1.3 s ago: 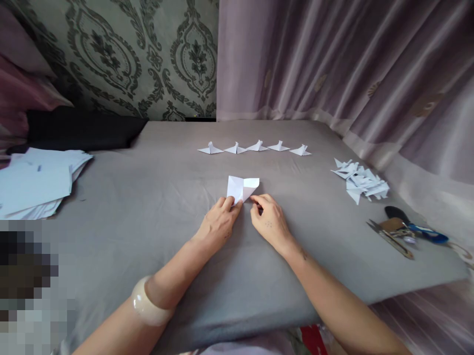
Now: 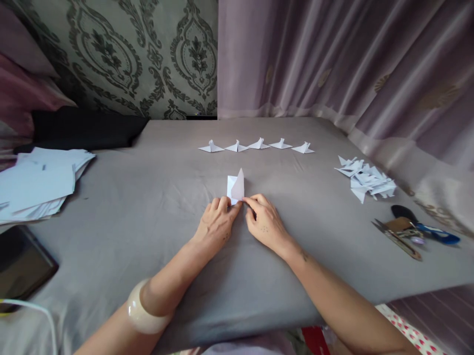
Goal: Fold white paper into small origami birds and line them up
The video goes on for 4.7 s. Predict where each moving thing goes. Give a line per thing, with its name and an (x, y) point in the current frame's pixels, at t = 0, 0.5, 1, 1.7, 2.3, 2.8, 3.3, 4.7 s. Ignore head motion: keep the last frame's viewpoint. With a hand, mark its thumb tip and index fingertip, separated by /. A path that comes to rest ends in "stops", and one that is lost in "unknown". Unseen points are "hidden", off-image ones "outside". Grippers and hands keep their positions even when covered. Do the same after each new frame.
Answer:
left hand: (227, 215)/(241, 201) (227, 214)/(235, 207) (229, 202)/(228, 206) (229, 206)/(231, 210) (229, 209)/(225, 213) (231, 216)/(230, 215) (229, 219)/(233, 213) (228, 206)/(236, 204)
right hand: (251, 210)/(241, 199) (257, 208)/(240, 203) (256, 203)/(242, 204) (250, 211)/(236, 206) (247, 216)/(237, 209) (247, 214)/(236, 206) (247, 214)/(236, 206) (246, 193)/(240, 192)

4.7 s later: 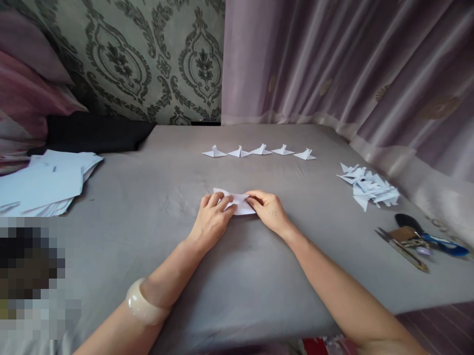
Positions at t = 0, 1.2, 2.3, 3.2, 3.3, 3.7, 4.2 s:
left hand: (230, 211)/(238, 209) (242, 210)/(239, 215) (241, 205)/(238, 213) (237, 205)/(236, 200) (236, 204)/(235, 205) (234, 205)/(236, 207) (226, 208)/(232, 206)
right hand: (248, 198)/(241, 197) (254, 213)/(252, 214) (263, 211)/(255, 209) (256, 222)/(243, 213) (255, 220)/(241, 210) (251, 219)/(241, 213) (243, 210)/(238, 212)

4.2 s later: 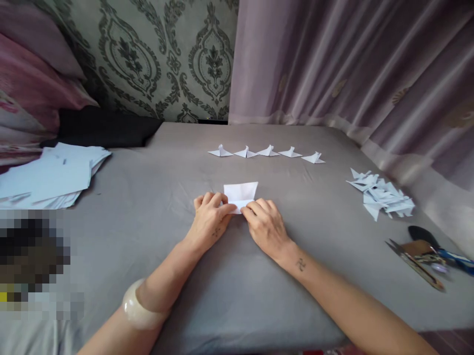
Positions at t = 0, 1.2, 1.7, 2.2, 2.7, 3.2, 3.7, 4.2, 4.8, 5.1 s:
white origami paper: (240, 196) (243, 194) (243, 195) (241, 195) (251, 196) (251, 196) (251, 194) (249, 194) (245, 196) (244, 197)
left hand: (230, 210)/(236, 208) (232, 210)/(233, 214) (232, 210)/(231, 212) (231, 214)/(245, 214) (235, 221)/(245, 218) (230, 225)/(246, 213) (237, 225)/(247, 217) (247, 224)/(250, 210) (246, 226)/(246, 214) (239, 220)/(240, 219)
right hand: (247, 213)/(242, 214) (247, 206)/(250, 211) (245, 207)/(248, 208) (249, 206)/(245, 205) (270, 194)/(265, 197) (260, 214)/(253, 214) (267, 217)/(261, 212) (261, 217)/(253, 208) (255, 220)/(250, 212) (252, 222)/(249, 211)

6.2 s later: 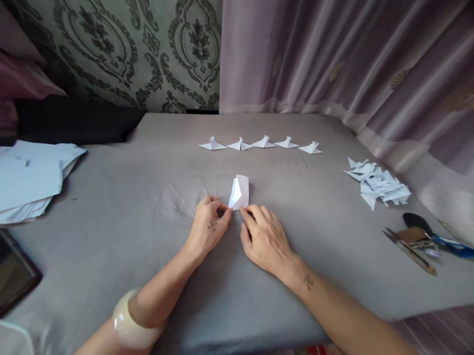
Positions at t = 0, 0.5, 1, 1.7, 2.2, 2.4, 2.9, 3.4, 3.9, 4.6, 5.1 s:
left hand: (230, 209)/(230, 214) (217, 198)/(217, 203) (220, 200)/(223, 202) (221, 211)/(240, 200) (224, 206)/(237, 202) (230, 209)/(239, 210) (241, 215)/(242, 214) (242, 207)/(240, 212) stops
right hand: (245, 225)/(240, 210) (240, 229)/(232, 214) (241, 227)/(234, 212) (262, 199)/(258, 198) (260, 195)/(258, 188) (258, 198)/(255, 182) (259, 223)/(247, 217) (257, 213)/(254, 215) (258, 211)/(257, 214) (265, 222)/(249, 211) (260, 222)/(245, 214)

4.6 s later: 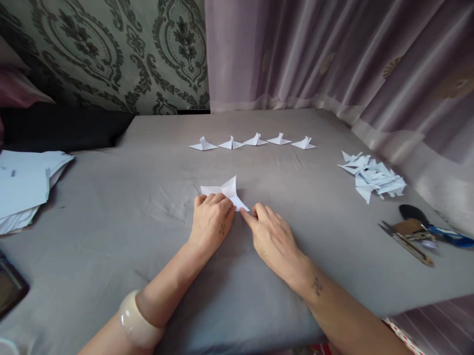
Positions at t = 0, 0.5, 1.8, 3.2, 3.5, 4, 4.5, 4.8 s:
left hand: (232, 206)/(231, 212) (233, 205)/(232, 212) (220, 198)/(222, 199) (211, 217)/(221, 217) (216, 213)/(219, 217) (214, 209)/(217, 213) (214, 209)/(211, 210) (207, 209)/(213, 208)
right hand: (257, 221)/(241, 211) (251, 222)/(236, 214) (237, 221)/(234, 207) (235, 215)/(231, 216) (233, 209)/(234, 216) (232, 202)/(236, 211) (231, 202)/(233, 207) (234, 202)/(232, 206)

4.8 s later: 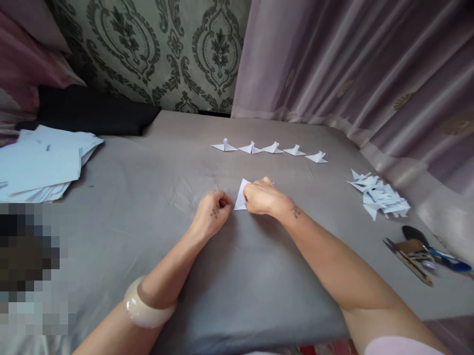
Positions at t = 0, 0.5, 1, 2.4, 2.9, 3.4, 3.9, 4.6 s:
left hand: (228, 206)/(233, 206) (239, 218)/(247, 216) (238, 218)/(248, 211) (231, 232)/(246, 221) (231, 230)/(239, 228) (226, 225)/(231, 228) (226, 207)/(233, 208) (235, 208)/(241, 203)
right hand: (255, 203)/(251, 206) (250, 194)/(248, 195) (266, 211)/(257, 203) (260, 222)/(246, 209) (246, 227)/(243, 211) (246, 227)/(241, 211) (244, 227)/(238, 210) (259, 217)/(260, 199)

